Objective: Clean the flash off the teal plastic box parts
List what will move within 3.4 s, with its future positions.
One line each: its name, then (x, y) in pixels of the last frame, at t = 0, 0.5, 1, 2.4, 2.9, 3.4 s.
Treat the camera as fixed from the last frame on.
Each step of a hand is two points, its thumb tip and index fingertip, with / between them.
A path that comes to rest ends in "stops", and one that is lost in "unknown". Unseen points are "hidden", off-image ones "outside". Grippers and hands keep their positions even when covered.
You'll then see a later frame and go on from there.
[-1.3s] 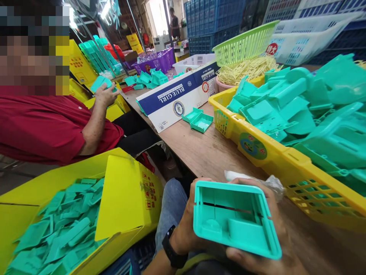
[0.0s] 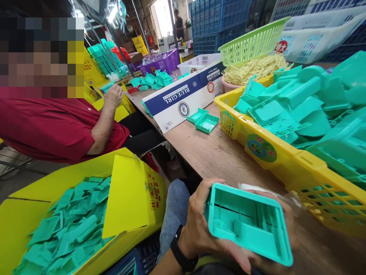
assembled teal plastic box: (249, 224) (239, 209) (243, 220) (244, 212) (247, 209) (250, 206)
left hand: outside/(222, 186) outside/(213, 162) (255, 264)/(231, 183) (247, 234)/(219, 175) unknown
right hand: (236, 246)/(253, 195) (244, 243)/(243, 186) (248, 235)/(244, 186) (255, 209)/(251, 184) unknown

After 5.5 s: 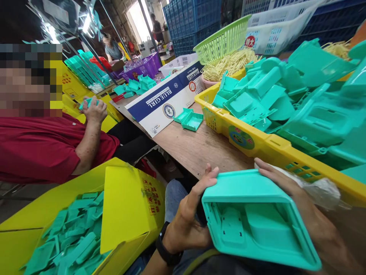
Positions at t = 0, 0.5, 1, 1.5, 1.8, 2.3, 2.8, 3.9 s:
assembled teal plastic box: (257, 220) (255, 221) (236, 188) (239, 184) (242, 182) (236, 208) (247, 192) (244, 187)
left hand: (233, 236)/(216, 181) (222, 224)/(219, 181) (221, 205)/(207, 175) (224, 207)/(207, 181) (222, 205)/(211, 182) (240, 226)/(236, 188) (265, 224)/(221, 166) (252, 202)/(241, 169)

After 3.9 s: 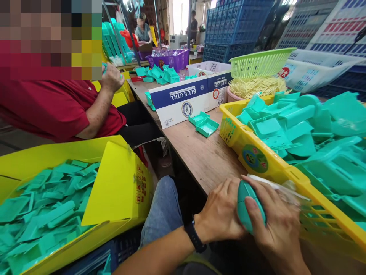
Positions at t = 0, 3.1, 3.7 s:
assembled teal plastic box: (249, 206) (203, 210) (170, 233)
left hand: (251, 223)/(249, 188) (205, 237)/(198, 187) (172, 243)/(177, 219)
right hand: (247, 200)/(242, 179) (218, 226)/(207, 185) (155, 254)/(165, 212)

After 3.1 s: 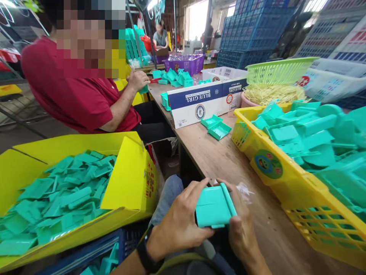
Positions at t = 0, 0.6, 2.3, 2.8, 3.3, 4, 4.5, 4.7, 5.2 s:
assembled teal plastic box: (215, 206) (181, 225) hidden hidden hidden hidden hidden hidden hidden
teal plastic box half: (220, 131) (220, 131) (221, 159) (222, 164) (222, 160) (221, 160) (225, 168) (227, 168) (236, 168)
teal plastic box half with rounded tab: hidden hidden outside (296, 195) (237, 186) (247, 185) (248, 198) (243, 194) (249, 202)
left hand: (215, 233)/(210, 185) (182, 235)/(187, 214) (214, 165)/(213, 167) (230, 179)/(226, 175) (221, 167)/(232, 153) (212, 153)/(222, 149) (213, 165)/(217, 165) (214, 167)/(216, 170) (234, 183)/(225, 159)
right hand: (232, 221)/(219, 184) (169, 240)/(176, 206) outside unknown

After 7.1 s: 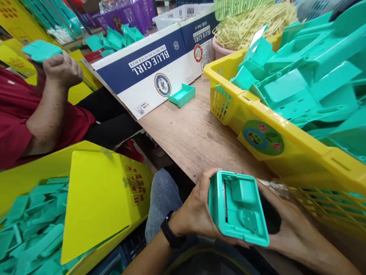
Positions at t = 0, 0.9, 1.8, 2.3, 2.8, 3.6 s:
teal plastic box half: (220, 205) (230, 235) outside outside outside outside
teal plastic box half with rounded tab: (247, 209) (257, 231) outside outside outside (269, 268)
left hand: (253, 260)/(224, 171) outside/(238, 188) outside/(250, 226) outside/(243, 221) outside/(251, 232) outside/(251, 228)
right hand: (241, 226)/(250, 177) (246, 240)/(249, 192) outside/(260, 210) outside/(254, 210) outside/(257, 212) (249, 270)/(252, 207)

